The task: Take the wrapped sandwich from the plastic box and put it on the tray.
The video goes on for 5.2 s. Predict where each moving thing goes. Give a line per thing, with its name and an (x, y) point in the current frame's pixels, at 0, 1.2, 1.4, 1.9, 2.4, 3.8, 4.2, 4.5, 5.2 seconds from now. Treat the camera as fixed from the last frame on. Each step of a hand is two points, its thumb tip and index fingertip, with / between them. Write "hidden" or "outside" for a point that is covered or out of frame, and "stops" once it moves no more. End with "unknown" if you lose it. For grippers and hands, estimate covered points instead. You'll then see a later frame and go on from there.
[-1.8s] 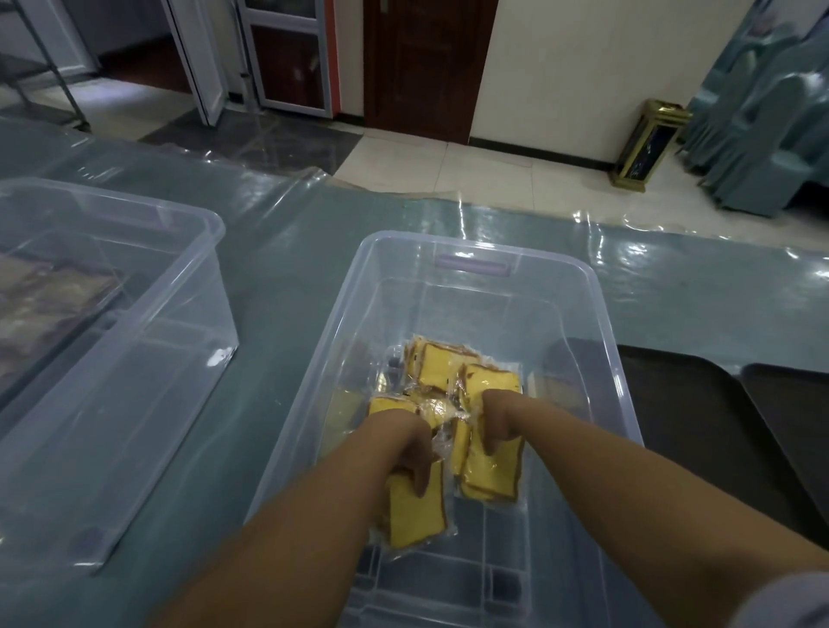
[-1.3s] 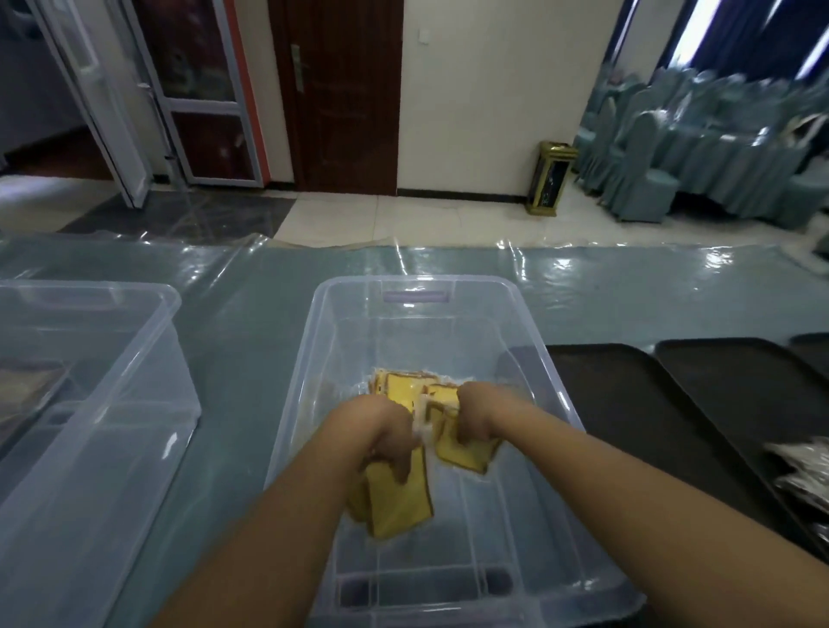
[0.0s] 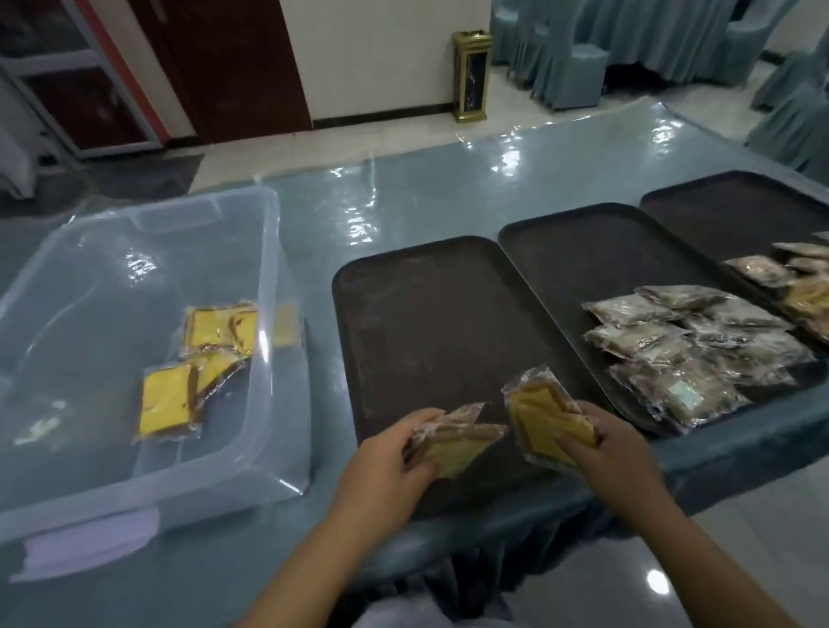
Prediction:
wrapped yellow sandwich packs: (544, 417) (526, 426) stops
wrapped yellow sandwich: (168, 399) (168, 399) (168, 399) (168, 399) (156, 407) (84, 378) (71, 307) (260, 334) (445, 377)
wrapped yellow sandwich: (214, 329) (214, 329) (214, 329) (214, 329) (213, 330) (213, 345) (283, 277) (472, 340) (518, 363)
left hand: (441, 462)/(450, 410) (443, 422)/(448, 384) (292, 402)/(298, 371) (100, 376)/(90, 314) (162, 396)/(164, 353) (74, 388)/(103, 361) (80, 319)/(55, 277) (258, 349)/(247, 310) (490, 423)/(460, 378)
right hand: (553, 433)/(548, 415) (493, 377)/(482, 355) (425, 356)/(406, 323) (200, 318)/(185, 271) (201, 349)/(216, 301) (193, 337)/(198, 334) (273, 281)/(251, 261) (473, 347)/(461, 344) (507, 396)/(507, 366)

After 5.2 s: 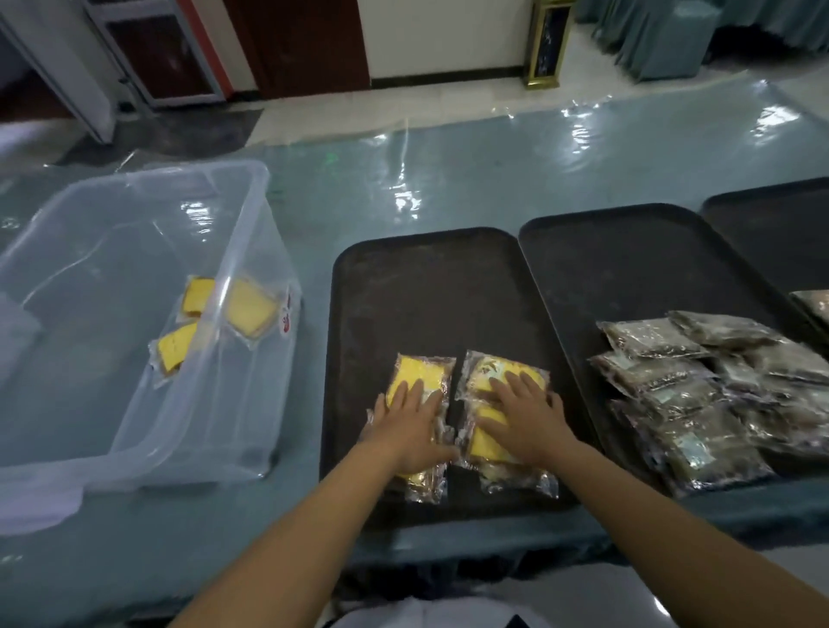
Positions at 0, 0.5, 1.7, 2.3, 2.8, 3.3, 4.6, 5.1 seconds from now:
wrapped yellow sandwich: (177, 346) (177, 346) (177, 346) (177, 346) (164, 357) (159, 359) (119, 355) (115, 359)
wrapped yellow sandwich: (250, 307) (250, 307) (250, 307) (242, 313) (238, 324) (238, 330) (243, 314) (251, 321)
left hand: (456, 442)/(437, 387) (404, 415)/(411, 367) (192, 327)/(202, 285) (200, 343)/(213, 290) (185, 355)/(196, 308) (165, 361)/(174, 326) (112, 353)/(171, 325) (112, 357)/(168, 327)
right hand: (481, 415)/(492, 380) (457, 352)/(455, 329) (179, 345)/(205, 303) (179, 344)/(204, 306) (181, 335)/(206, 299) (187, 323)/(206, 296) (205, 306)/(213, 296) (210, 328)/(235, 275)

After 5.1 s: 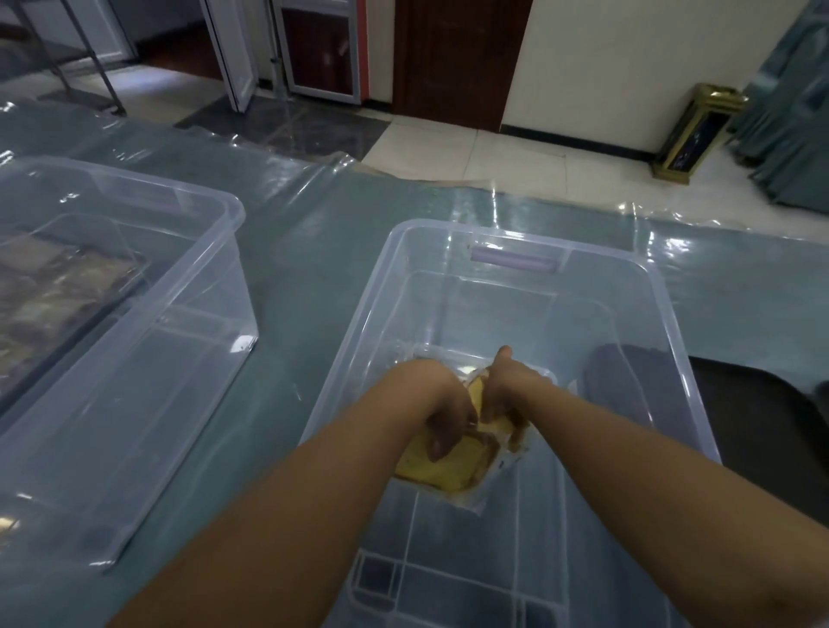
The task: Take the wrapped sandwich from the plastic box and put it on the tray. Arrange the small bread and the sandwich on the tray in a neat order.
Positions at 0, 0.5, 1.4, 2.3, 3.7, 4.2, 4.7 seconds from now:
wrapped yellow sandwich: (447, 462) (563, 382) outside outside hidden hidden hidden
wrapped yellow sandwich: (499, 408) (780, 337) outside outside hidden hidden hidden
left hand: (433, 453)/(468, 416) (522, 393)/(568, 344) (824, 563)/outside outside outside outside outside
right hand: (477, 413)/(500, 351) (756, 331)/(783, 296) outside outside outside outside outside

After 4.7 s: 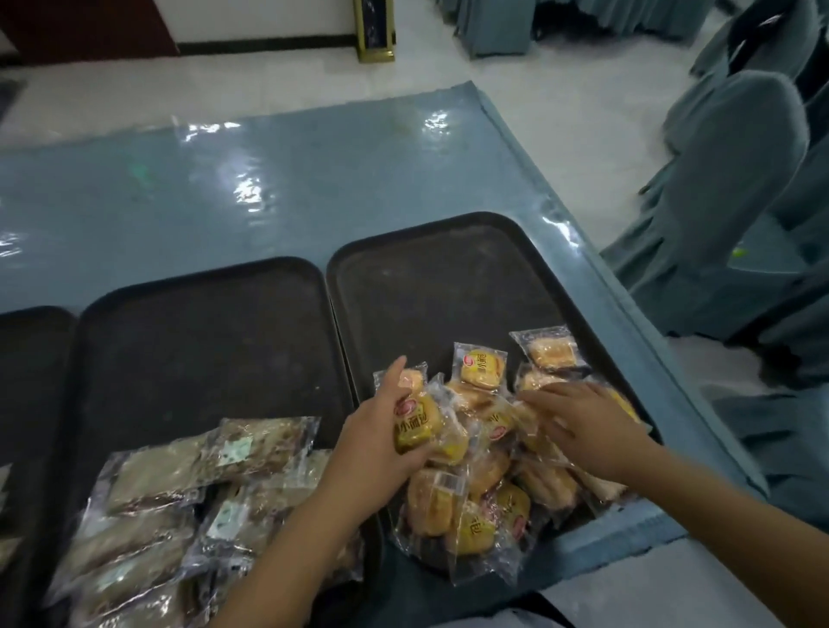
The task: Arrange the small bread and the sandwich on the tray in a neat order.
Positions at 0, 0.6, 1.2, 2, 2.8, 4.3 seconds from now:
small wrapped bread bun: (416, 417) (418, 303) (404, 288) (368, 263) stops
small wrapped bread bun: (551, 351) (514, 314) (486, 297) (508, 309) (513, 310) (414, 254)
left hand: (438, 448)/(405, 356) (419, 319)/(401, 268) (419, 290)/(394, 267) (394, 266)/(366, 242) (426, 408)/(402, 375) (441, 420)/(408, 384)
right hand: (538, 417)/(515, 393) (534, 299)/(522, 298) (495, 310)/(481, 280) (499, 328)/(506, 288) (526, 345)/(521, 305) (404, 261)/(403, 235)

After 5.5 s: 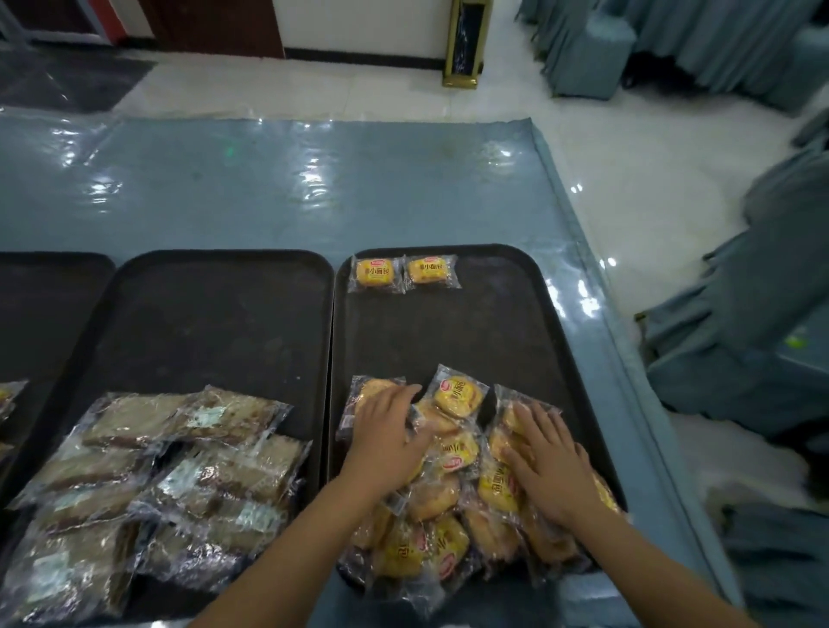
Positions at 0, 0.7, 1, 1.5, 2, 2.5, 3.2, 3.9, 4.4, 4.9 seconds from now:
small wrapped bread bun: (456, 395) (517, 354) (522, 351) (500, 327) (492, 267) stops
small wrapped bread bun: (372, 398) (372, 398) (372, 398) (372, 398) (372, 398) (372, 398) (383, 395) (385, 365) (394, 356) (391, 352)
left hand: (435, 418)/(419, 380) (507, 377)/(515, 336) (458, 384)/(444, 352) (429, 409)/(391, 378) (426, 410)/(394, 379) (429, 406)/(395, 374) (390, 400)/(369, 387) (401, 362)/(388, 352) (395, 323)/(400, 312) (398, 344)/(386, 322)
right hand: (506, 443)/(521, 402) (522, 437)/(520, 407) (533, 398)/(529, 363) (485, 329)/(480, 308) (475, 272)/(477, 250) (474, 267)/(479, 244) (450, 343)/(455, 313) stops

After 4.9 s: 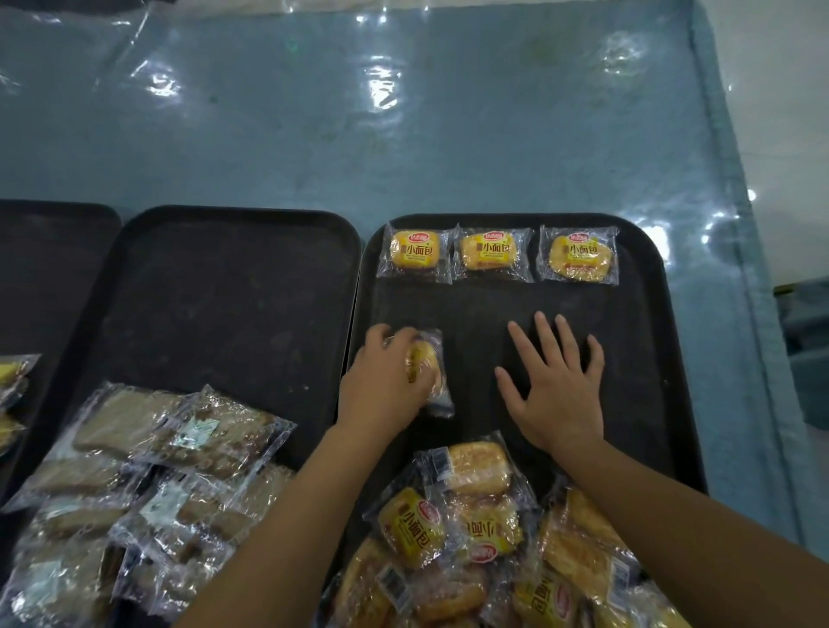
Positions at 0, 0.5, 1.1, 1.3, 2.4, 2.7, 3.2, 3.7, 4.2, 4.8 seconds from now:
small wrapped bread bun: (421, 369) (430, 357) (421, 353) (414, 341) (407, 302) (406, 310) stops
small wrapped bread bun: (474, 467) (474, 467) (474, 467) (474, 467) (474, 467) (474, 467) (508, 527) (483, 530) (597, 508) (515, 342)
left hand: (430, 365)/(419, 329) (450, 374)/(450, 334) (457, 360)/(446, 319) (450, 348)/(438, 310) (440, 309)/(426, 271) (488, 460)/(479, 407) (495, 527)/(490, 488) (469, 576)/(476, 560) (601, 617)/(613, 552) (436, 591)/(393, 501)
right hand: (504, 369)/(517, 323) (504, 369)/(518, 323) (503, 370)/(517, 325) (503, 370)/(516, 325) (502, 369)/(517, 324) (503, 368)/(517, 323) (508, 374)/(517, 326) (536, 401)/(532, 360) (589, 520)/(575, 497) (468, 397)/(479, 331)

